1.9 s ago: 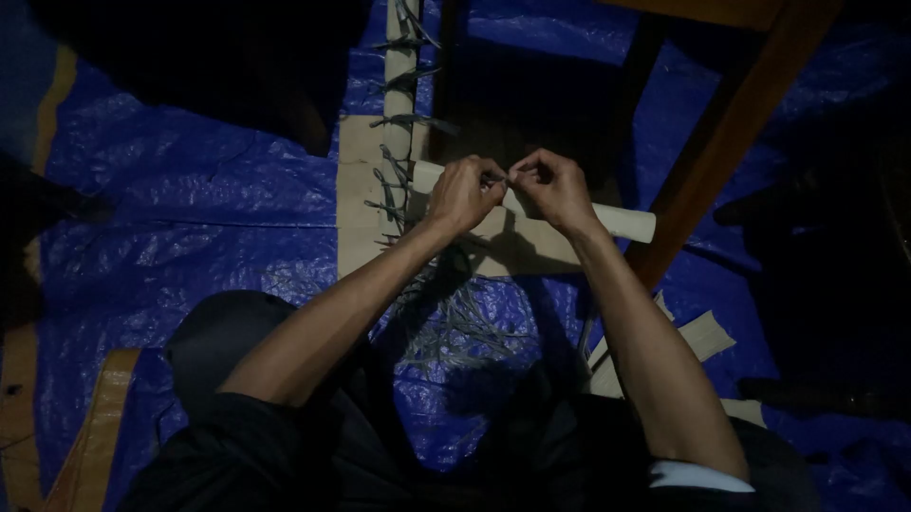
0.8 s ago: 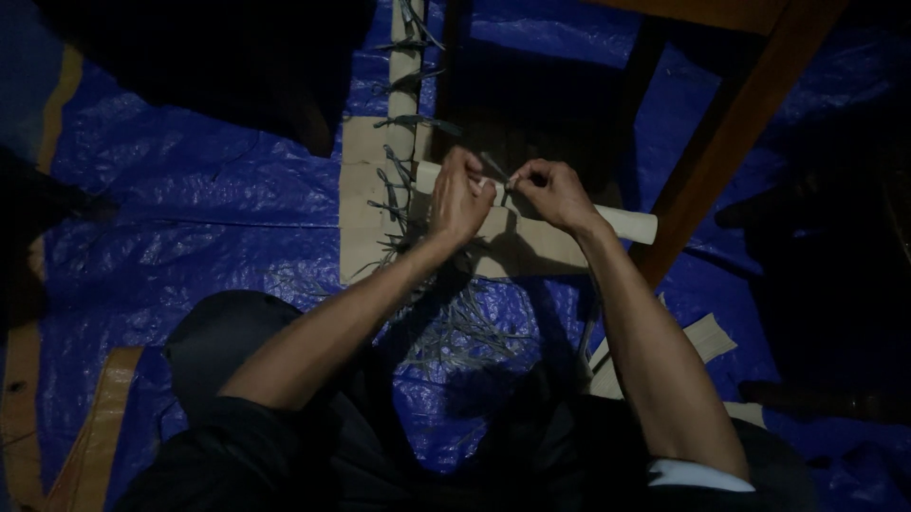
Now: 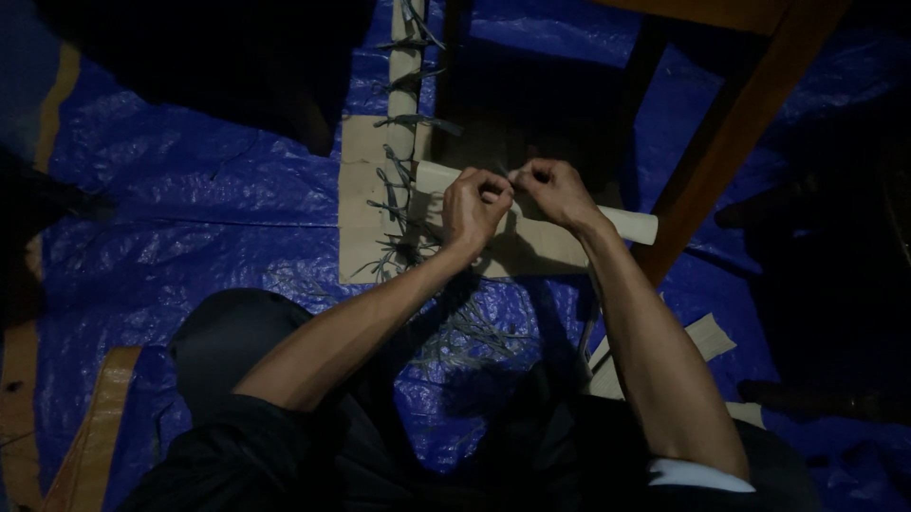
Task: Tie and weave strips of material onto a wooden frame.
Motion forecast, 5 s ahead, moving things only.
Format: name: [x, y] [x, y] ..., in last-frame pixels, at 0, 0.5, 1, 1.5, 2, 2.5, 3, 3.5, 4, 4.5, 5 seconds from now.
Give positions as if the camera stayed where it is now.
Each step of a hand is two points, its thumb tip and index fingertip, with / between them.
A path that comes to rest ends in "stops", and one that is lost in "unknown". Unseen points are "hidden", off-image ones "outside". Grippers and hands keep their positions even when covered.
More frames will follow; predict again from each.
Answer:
gray-green tying strip: hidden hidden hidden hidden hidden hidden hidden hidden hidden [484, 266] [497, 210]
left hand: [508, 190]/[501, 192] [507, 196]/[502, 194] [504, 201]/[497, 200] [504, 198]/[497, 199] [508, 178]/[502, 168] [519, 190]/[517, 176] [513, 192]/[510, 180] [497, 183]/[495, 155] [446, 225]/[453, 195] [447, 223]/[454, 198] [488, 192]/[498, 171]
right hand: [513, 175]/[522, 187] [515, 170]/[519, 179] [530, 166]/[528, 173] [531, 167]/[532, 179] [534, 165]/[541, 175] [532, 165]/[530, 174] [531, 165]/[528, 171] [540, 222]/[541, 222] [465, 288]/[470, 297] [483, 274]/[483, 277] [503, 202]/[498, 198]

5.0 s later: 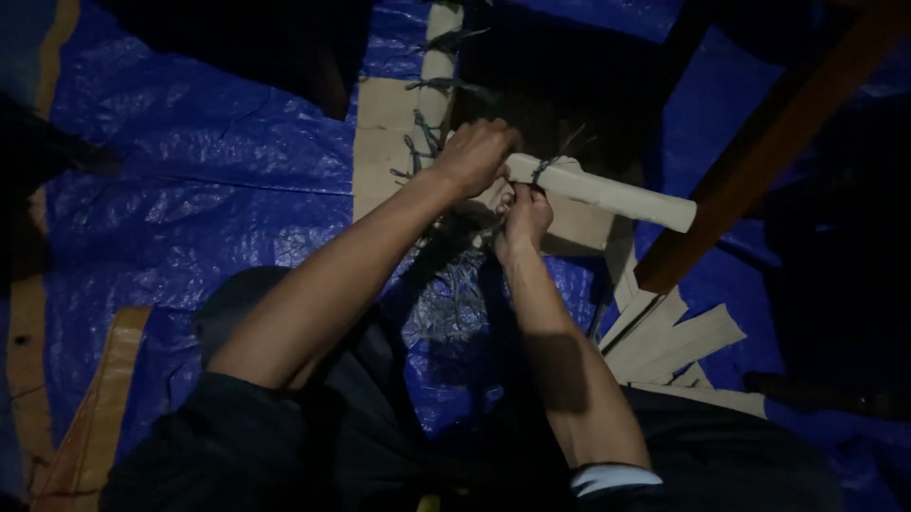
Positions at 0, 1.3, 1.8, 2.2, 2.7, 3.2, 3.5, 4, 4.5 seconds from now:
gray-green tying strip: [510, 188] [520, 131] [506, 137] [518, 138] [513, 127] [512, 126] [502, 161] stops
left hand: [502, 169]/[513, 147] [524, 148]/[514, 144] [509, 151]/[501, 141] [513, 166]/[517, 161] [515, 136]/[507, 139] [516, 133]/[507, 141] [503, 158]/[489, 157] [494, 166]/[487, 173] [491, 167]/[483, 151]
right hand: [516, 180]/[511, 175] [499, 194]/[490, 189] [545, 138]/[525, 144] [544, 93]/[525, 102] [504, 200]/[503, 193] [495, 190]/[487, 193] [484, 206]/[476, 218] [500, 189]/[498, 186] [517, 141]/[518, 138]

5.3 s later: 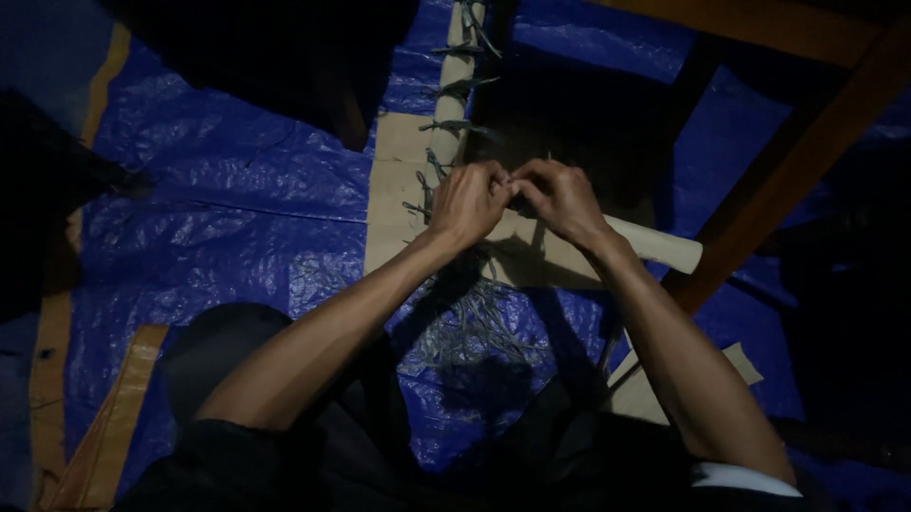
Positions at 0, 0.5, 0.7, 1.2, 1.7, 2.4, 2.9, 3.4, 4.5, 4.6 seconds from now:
gray-green tying strip: [510, 185] [513, 184] [516, 184] [521, 189] [520, 201] [522, 176] [521, 192] stops
left hand: [515, 184]/[502, 183] [513, 176]/[501, 178] [509, 181]/[503, 182] [496, 240]/[490, 241] [509, 207]/[503, 216] [525, 149]/[518, 147] [514, 196]/[519, 175] [514, 184]/[519, 184] [513, 214]/[499, 216] [518, 219]/[512, 212]
right hand: [517, 182]/[515, 175] [515, 194]/[514, 187] [527, 174]/[526, 172] [539, 153]/[541, 156] [538, 171]/[541, 167] [520, 183]/[519, 185] [525, 183]/[529, 191] [530, 196]/[531, 178] [517, 221]/[520, 207] [522, 218]/[521, 204]

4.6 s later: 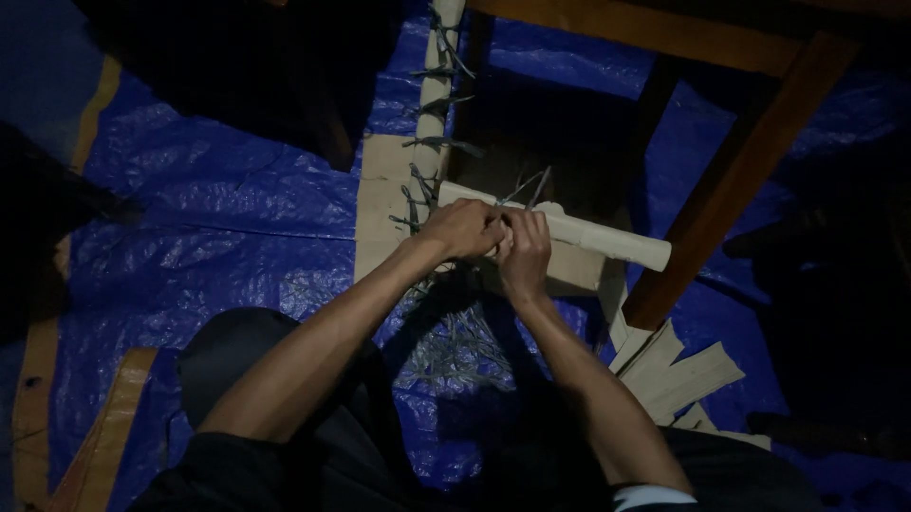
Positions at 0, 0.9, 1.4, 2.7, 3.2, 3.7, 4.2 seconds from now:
left hand: [499, 230]/[494, 222] [498, 196]/[498, 191] [497, 193]/[494, 189] [493, 201]/[490, 194] [493, 202]/[489, 195] [494, 205]/[487, 200] [492, 203]/[484, 204]
right hand: [503, 229]/[501, 214] [509, 206]/[512, 202] [511, 188]/[516, 190] [508, 192]/[506, 197] stops

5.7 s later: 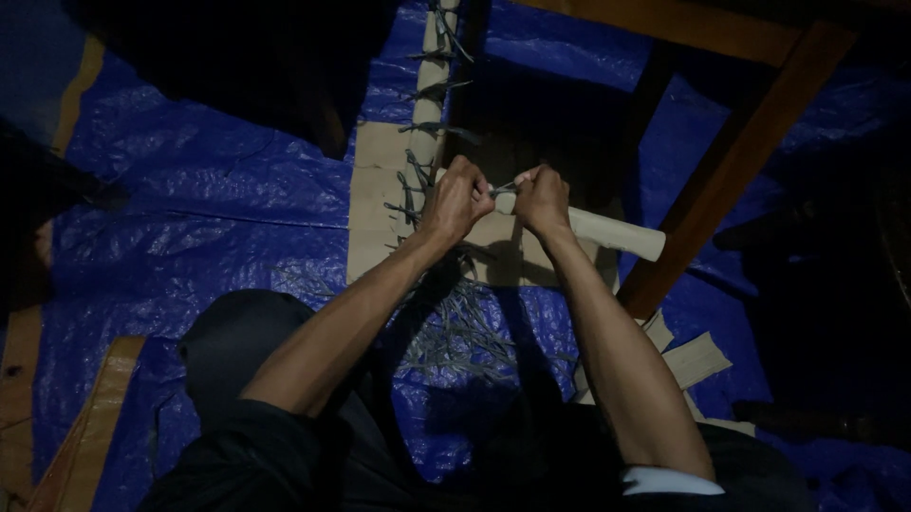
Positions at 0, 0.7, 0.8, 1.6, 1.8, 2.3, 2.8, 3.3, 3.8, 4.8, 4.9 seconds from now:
gray-green tying strip: hidden hidden hidden [452, 271] [446, 270] [454, 238] [476, 223] [480, 223] [463, 211] [483, 163] [486, 165]
left hand: [487, 192]/[477, 191] [478, 183]/[478, 173] [476, 185]/[479, 169] [405, 234]/[403, 217] [414, 239]/[413, 226] [420, 222]/[424, 213] [466, 177]/[472, 164] [499, 187]/[487, 187] [474, 164]/[480, 145] [475, 196]/[474, 192] [468, 199]/[472, 191]
right hand: [523, 178]/[525, 179] [506, 235]/[513, 237] [493, 251]/[499, 251] [453, 277]/[459, 269] [446, 277]/[450, 267] [464, 231]/[473, 223] [489, 212]/[487, 208] [494, 207]/[487, 199] [453, 235]/[456, 228] [501, 136]/[488, 153] [509, 145]/[493, 145]

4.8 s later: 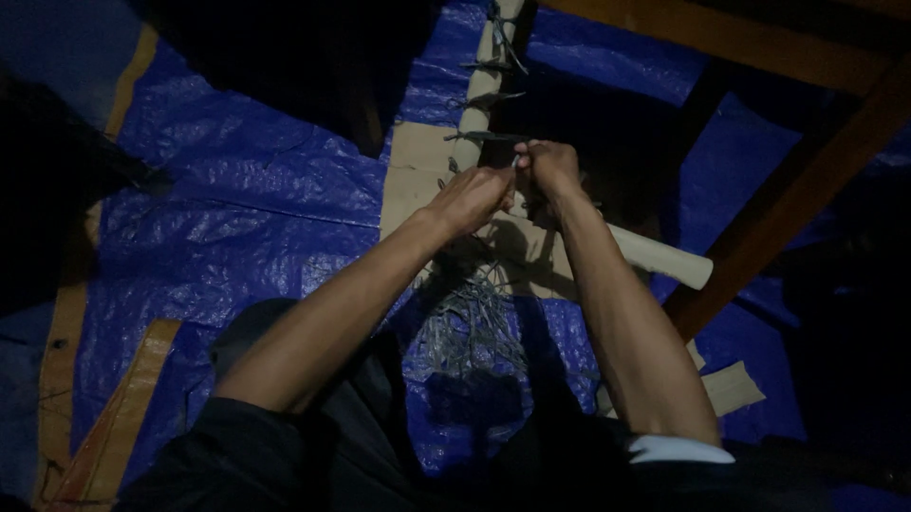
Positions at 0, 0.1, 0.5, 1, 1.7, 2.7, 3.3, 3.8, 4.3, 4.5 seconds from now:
gray-green tying strip: [514, 165] [516, 167] [502, 200] [498, 200] [501, 205] [505, 195] stops
left hand: [504, 197]/[503, 193] [496, 201]/[501, 193] [492, 201]/[501, 182] [502, 188]/[495, 183] [505, 185]/[493, 187] [504, 170]/[499, 173] [492, 191]/[483, 199] [509, 182]/[489, 172] [493, 188]/[497, 190] [492, 189]/[496, 192]
right hand: [534, 138]/[519, 155] [541, 148]/[525, 147] [495, 232]/[495, 225] [496, 213]/[496, 212] [500, 211]/[496, 206] [496, 214]/[491, 219] [514, 177]/[512, 174] [511, 179]/[513, 187] [511, 181]/[514, 192] [507, 194]/[512, 191]

